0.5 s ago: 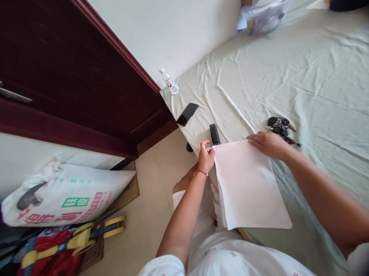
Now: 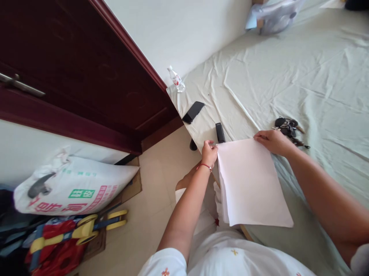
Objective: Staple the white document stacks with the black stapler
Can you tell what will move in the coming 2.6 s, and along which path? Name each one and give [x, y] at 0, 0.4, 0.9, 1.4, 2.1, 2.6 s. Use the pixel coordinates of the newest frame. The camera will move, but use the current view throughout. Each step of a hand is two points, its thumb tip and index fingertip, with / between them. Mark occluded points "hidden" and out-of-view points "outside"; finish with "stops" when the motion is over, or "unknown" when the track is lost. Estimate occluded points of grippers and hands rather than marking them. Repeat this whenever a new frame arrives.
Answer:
white paper stack: [253, 183] [254, 181] [255, 180] [254, 179] [260, 189] [263, 197]
left hand: [216, 146]/[213, 143] [218, 144]/[215, 140] [218, 146]/[219, 136] [212, 146]/[220, 138] [225, 161]/[216, 153] [231, 173]/[223, 184]
right hand: [256, 138]/[254, 141] [256, 135]/[255, 139] [256, 135]/[257, 139] [258, 136]/[256, 139] [266, 140]/[264, 143] [266, 146]/[266, 148]

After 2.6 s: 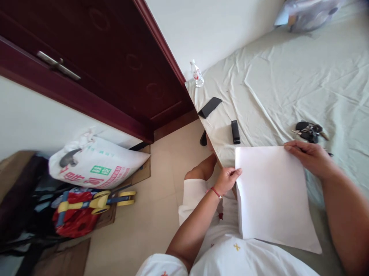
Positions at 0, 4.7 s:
white paper stack: [274, 197] [279, 172]
left hand: [244, 169]/[234, 179] [241, 156]/[239, 164]
right hand: [284, 148]/[283, 150] [296, 157]/[290, 157]

